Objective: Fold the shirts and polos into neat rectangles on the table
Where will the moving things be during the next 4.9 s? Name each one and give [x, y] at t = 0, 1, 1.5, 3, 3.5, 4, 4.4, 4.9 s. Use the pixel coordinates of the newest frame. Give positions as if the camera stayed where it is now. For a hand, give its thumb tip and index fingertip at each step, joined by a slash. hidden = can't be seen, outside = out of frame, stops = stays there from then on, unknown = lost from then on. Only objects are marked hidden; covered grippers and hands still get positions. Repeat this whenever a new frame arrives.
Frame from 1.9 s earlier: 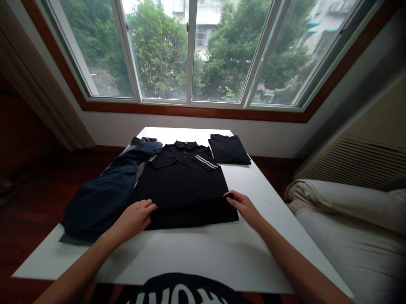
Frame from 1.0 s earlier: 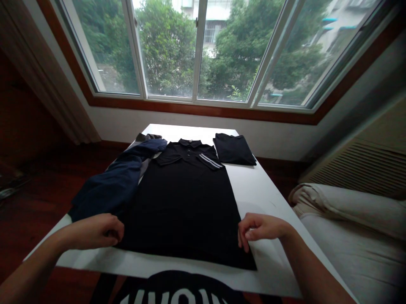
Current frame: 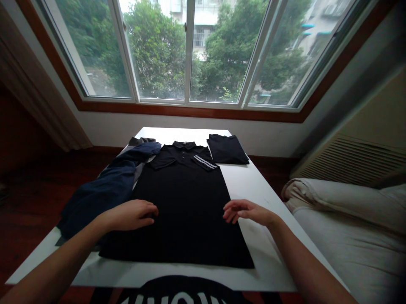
left hand: [153, 220]/[157, 220] [194, 201]/[198, 187] [193, 200]/[195, 185] [180, 186]/[177, 173] [174, 200]/[180, 181] [178, 192]/[181, 179] stops
right hand: [237, 215]/[225, 210] [231, 195]/[228, 196] stops

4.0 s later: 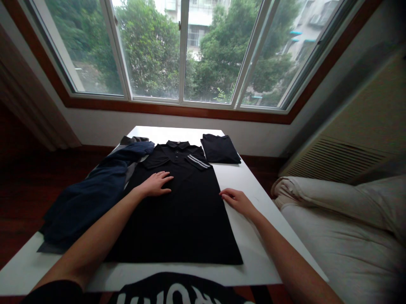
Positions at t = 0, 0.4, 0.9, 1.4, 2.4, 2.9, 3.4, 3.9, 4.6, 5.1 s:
left hand: [170, 191]/[174, 178] [172, 193]/[174, 177] [173, 192]/[171, 176] [171, 184]/[166, 175] [168, 189]/[173, 179] [169, 184]/[171, 177] [168, 184]/[173, 179] [168, 185]/[171, 176] [174, 193]/[179, 184] [233, 251]/[241, 242]
right hand: [222, 195]/[219, 196] [222, 195]/[219, 196] [222, 195]/[219, 196] [222, 196]/[219, 196] [223, 196]/[220, 196] [223, 196]/[220, 196] [223, 196]/[220, 196] [222, 196]/[219, 196] [222, 187]/[219, 190] [208, 152]/[207, 154]

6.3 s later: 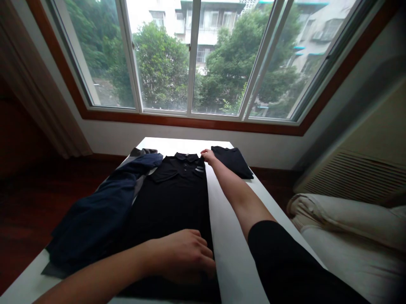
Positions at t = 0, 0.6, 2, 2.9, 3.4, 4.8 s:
black polo shirt with white-striped sleeve: [173, 215] [168, 211] [186, 223] [194, 215] [197, 216] [194, 217]
left hand: [201, 283]/[206, 280] [180, 281]/[189, 272] [174, 184]/[178, 183] [185, 163]/[183, 161] unknown
right hand: [200, 156]/[200, 154] [186, 157]/[185, 155] [178, 180]/[176, 181] [174, 269]/[181, 269] [192, 281]/[191, 279] [193, 267]/[183, 265]

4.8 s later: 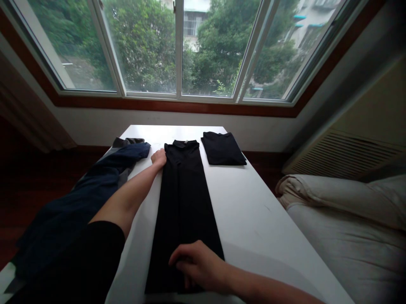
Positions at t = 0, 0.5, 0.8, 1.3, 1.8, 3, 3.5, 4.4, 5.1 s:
black polo shirt with white-striped sleeve: [185, 208] [185, 207] [184, 207] [184, 203] [183, 203] [183, 216] [185, 230] [185, 196] [184, 194]
left hand: [166, 152]/[165, 153] [168, 158]/[166, 154] [172, 161]/[170, 157] [177, 154]/[174, 148] [177, 152]/[177, 146] [154, 271]/[177, 261] outside/[172, 300] [169, 170]/[169, 167] [165, 170]/[165, 166]
right hand: [178, 268]/[168, 267] [180, 276]/[173, 275] [173, 271]/[166, 250] [170, 282]/[162, 247] [213, 235]/[201, 231] [212, 267]/[198, 258] outside [199, 167]/[199, 162] [204, 165]/[199, 163]

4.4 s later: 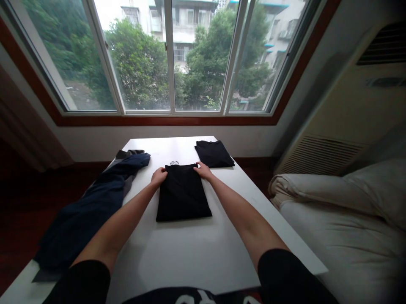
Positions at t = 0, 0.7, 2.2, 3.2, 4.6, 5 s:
right hand: [194, 169]/[194, 165] [198, 167]/[194, 166] [190, 172]/[195, 166] [179, 181]/[177, 176] stops

